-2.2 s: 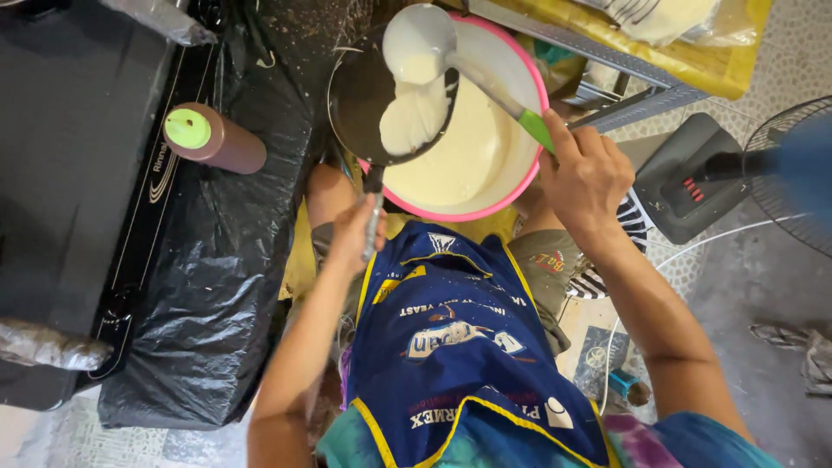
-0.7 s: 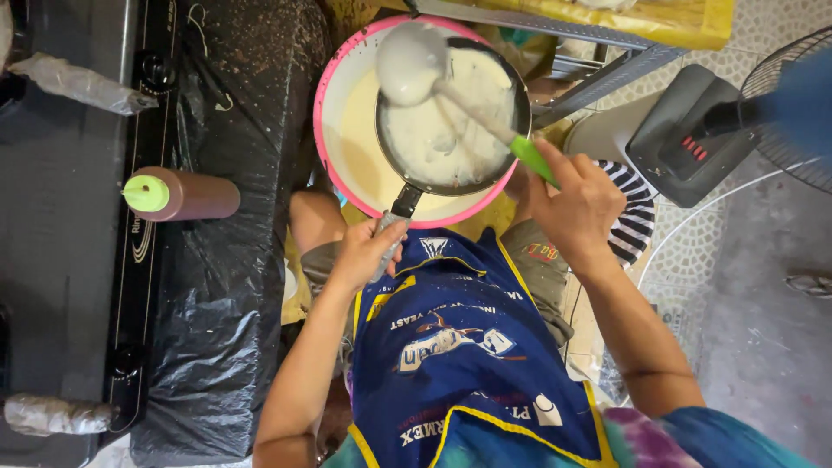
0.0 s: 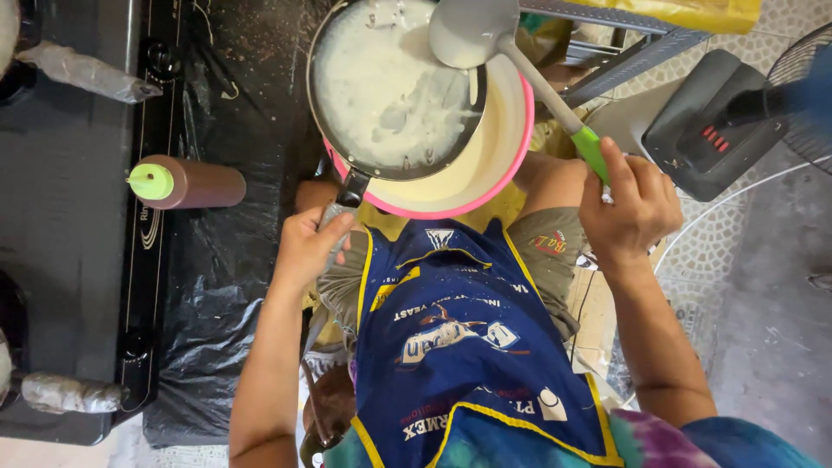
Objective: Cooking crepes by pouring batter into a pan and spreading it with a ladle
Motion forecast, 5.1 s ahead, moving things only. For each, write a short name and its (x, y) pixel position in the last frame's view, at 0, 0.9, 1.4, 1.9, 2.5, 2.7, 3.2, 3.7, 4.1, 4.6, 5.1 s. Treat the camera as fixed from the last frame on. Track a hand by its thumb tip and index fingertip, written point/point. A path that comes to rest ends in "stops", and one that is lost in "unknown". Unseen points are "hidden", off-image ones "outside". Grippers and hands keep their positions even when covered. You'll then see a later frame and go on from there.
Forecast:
ladle with green handle: (530, 78) (503, 143) (485, 178) (510, 188) stops
black crepe pan with wrapped handle: (397, 88) (403, 116) (433, 125) (413, 129) (3, 31) outside (14, 64) stops
black crepe pan with wrapped handle: (10, 32) (10, 32) (10, 32) (10, 32) outside outside outside outside outside outside outside
left hand: (351, 217)/(351, 228) (362, 213)/(336, 204) (360, 208)/(345, 195) (400, 214)/(406, 227) (102, 63)/(136, 69) (88, 62)/(126, 70) (74, 90)/(128, 56) (341, 188)/(374, 188) (375, 185)/(394, 189) (429, 147)/(394, 109) (229, 344)/(235, 344)
right hand: (604, 166)/(605, 143) (543, 178)/(548, 159) (515, 194)/(510, 189) (258, 126)/(258, 101) outside/(191, 21) (377, 26)/(334, 26) outside outside outside outside (214, 229)/(200, 131)

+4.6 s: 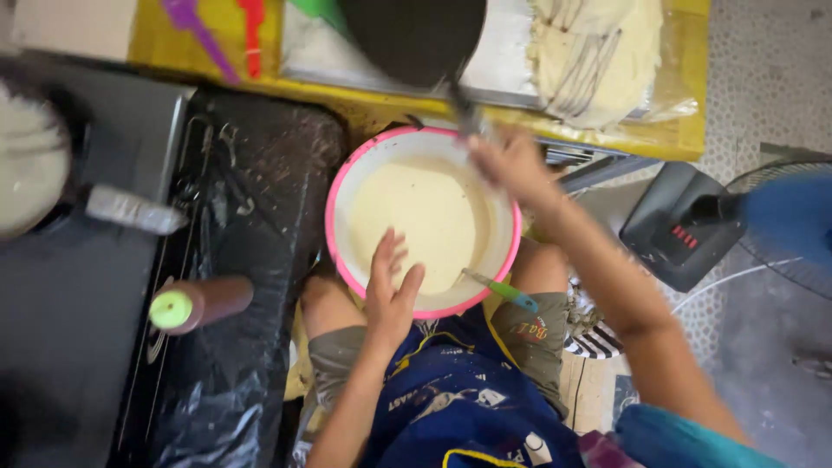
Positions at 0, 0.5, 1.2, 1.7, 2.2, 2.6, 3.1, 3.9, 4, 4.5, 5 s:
ladle with green handle: (497, 289) (497, 289) (497, 289) (497, 289) (497, 289) (497, 289) (500, 245) (429, 218) (425, 212) (430, 250) (455, 223)
black crepe pan with wrapped handle: (413, 29) outside (407, 284) (402, 265) outside (283, 284) (376, 255) (340, 228) (337, 229) (370, 202) (435, 244)
chocolate squeeze bottle with green cap: (202, 303) (197, 297) (442, 255) (501, 308) (191, 275) (188, 283) stops
left hand: (420, 270)/(388, 234) (214, 467)/(220, 467) (405, 364)/(400, 381) (396, 357)/(397, 370) outside (329, 395)/(311, 403) (352, 326)/(333, 328) (338, 288)/(347, 305) (337, 293)/(349, 312) (388, 286)/(399, 301) (409, 309)/(404, 329)
right hand: (476, 140)/(480, 141) (210, 341)/(207, 251) (450, 293)/(467, 262) (467, 330)/(493, 273) (193, 311)/(194, 245) (428, 284)/(432, 271) (555, 250)/(554, 250) (514, 255)/(498, 235) (508, 249)/(493, 228) (517, 288)/(502, 269) (518, 272)/(516, 244)

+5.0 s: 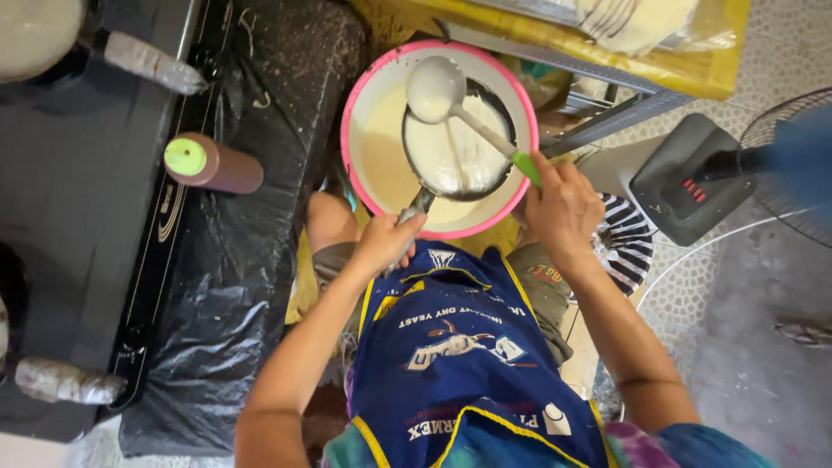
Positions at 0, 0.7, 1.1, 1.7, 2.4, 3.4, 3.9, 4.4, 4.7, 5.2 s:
ladle with green handle: (478, 127) (502, 179) (485, 207) (505, 213) stops
black crepe pan with wrapped handle: (459, 140) (434, 148) (439, 161) (401, 149) (5, 274) hidden hidden hidden hidden hidden
black crepe pan with wrapped handle: (65, 382) (65, 382) (65, 382) (65, 382) outside outside outside outside outside (420, 38)
left hand: (423, 217)/(415, 238) (370, 226)/(343, 217) (377, 233)/(366, 239) (386, 234)/(379, 233) (118, 347)/(147, 339) unknown
right hand: (534, 184)/(537, 154) (539, 204)/(543, 189) (528, 215)/(529, 218) (330, 285)/(310, 269) outside (663, 39)/outside (646, 26)/outside (656, 26)/outside (676, 18)/outside outside

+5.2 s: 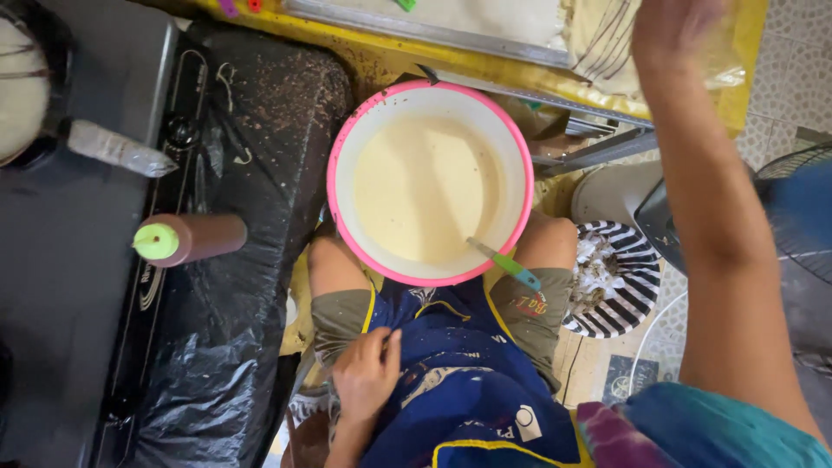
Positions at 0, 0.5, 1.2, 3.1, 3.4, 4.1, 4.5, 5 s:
black crepe pan with wrapped handle: (394, 107) (188, 180) (197, 292) (240, 161) (348, 118) (610, 272) (642, 289) (660, 272)
chocolate squeeze bottle with green cap: (190, 238) (244, 219) (319, 194) hidden (199, 210) stops
green plastic spatula: (407, 4) (407, 4) (407, 4) hidden (481, 23) (636, 315) (617, 338) (676, 334)
left hand: (396, 335)/(387, 332) (340, 315)/(319, 291) (283, 396)/(280, 403) (315, 300)/(309, 299) (374, 255)/(365, 262) (543, 337)/(523, 339) (565, 331)/(546, 337) (595, 320)/(575, 327)
right hand: (657, 7)/(635, 17) (332, 291)/(339, 309) (319, 214)/(318, 168) outside (496, 57)/(492, 20) (628, 364)/(634, 353) (620, 345)/(618, 342) (638, 368)/(648, 360)

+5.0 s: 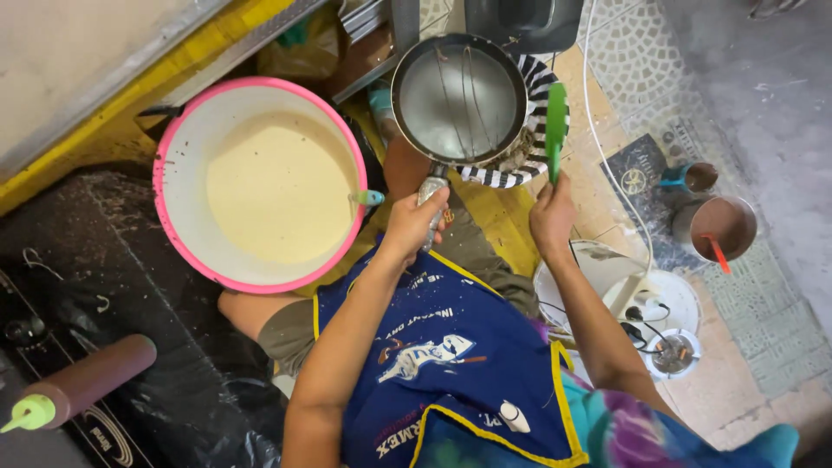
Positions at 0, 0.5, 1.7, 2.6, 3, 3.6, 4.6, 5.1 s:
ladle with green handle: (367, 198) (367, 198) (367, 198) (367, 198) (367, 198) (367, 198) (367, 198) (341, 181)
black crepe pan with wrapped handle: (460, 100) (485, 112) (539, 138) (489, 125) (493, 129) (479, 124) (142, 271) (189, 261)
green plastic spatula: (556, 127) (568, 95) (581, 79) (536, 108) (555, 108) (540, 117) (123, 47) hidden
left hand: (446, 189)/(445, 207) (447, 194)/(450, 215) (474, 222)/(468, 236) (459, 223)/(438, 232) (458, 226)/(436, 234) (449, 225)/(430, 233) (213, 399)/(250, 373) (259, 332)/(271, 343)
right hand: (549, 186)/(554, 170) (549, 153)/(545, 148) (590, 144)/(587, 136) (538, 176)/(541, 153) (548, 170)/(548, 151) (544, 179)/(546, 161) (145, 64)/(116, 38) (388, 177)/(383, 168)

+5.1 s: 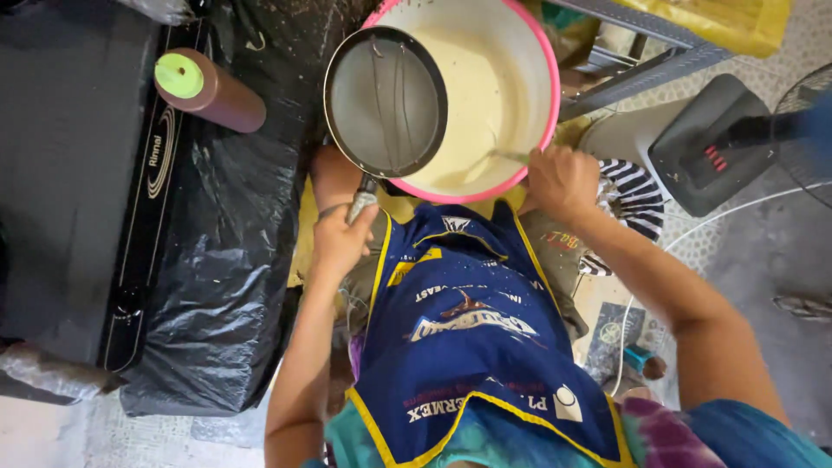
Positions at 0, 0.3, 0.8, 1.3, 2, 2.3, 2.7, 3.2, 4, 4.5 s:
ladle with green handle: (510, 156) (542, 136) (499, 116) (494, 55) (516, 92) (522, 96) (542, 85) (556, 116) (488, 178) (484, 188)
black crepe pan with wrapped handle: (385, 101) (396, 99) (431, 88) (405, 74) (466, 100) (482, 103) (496, 101) (429, 92) (458, 115) (422, 95)
left hand: (376, 208)/(368, 223) (369, 202)/(350, 211) (393, 171)/(388, 187) (382, 171)/(395, 190) (429, 161)/(425, 185) (432, 188)/(421, 201) (444, 200)/(435, 212) (396, 187)/(385, 198) (380, 191)/(374, 171) (408, 187)/(408, 201)
right hand: (536, 186)/(544, 178) (610, 153)/(611, 150) (585, 161)/(572, 133) (581, 121)/(568, 87) (579, 164)/(580, 132) (574, 164)/(578, 135) (594, 166)/(598, 131) (588, 181)/(603, 156) (518, 199)/(512, 191) (469, 137)/(486, 123)

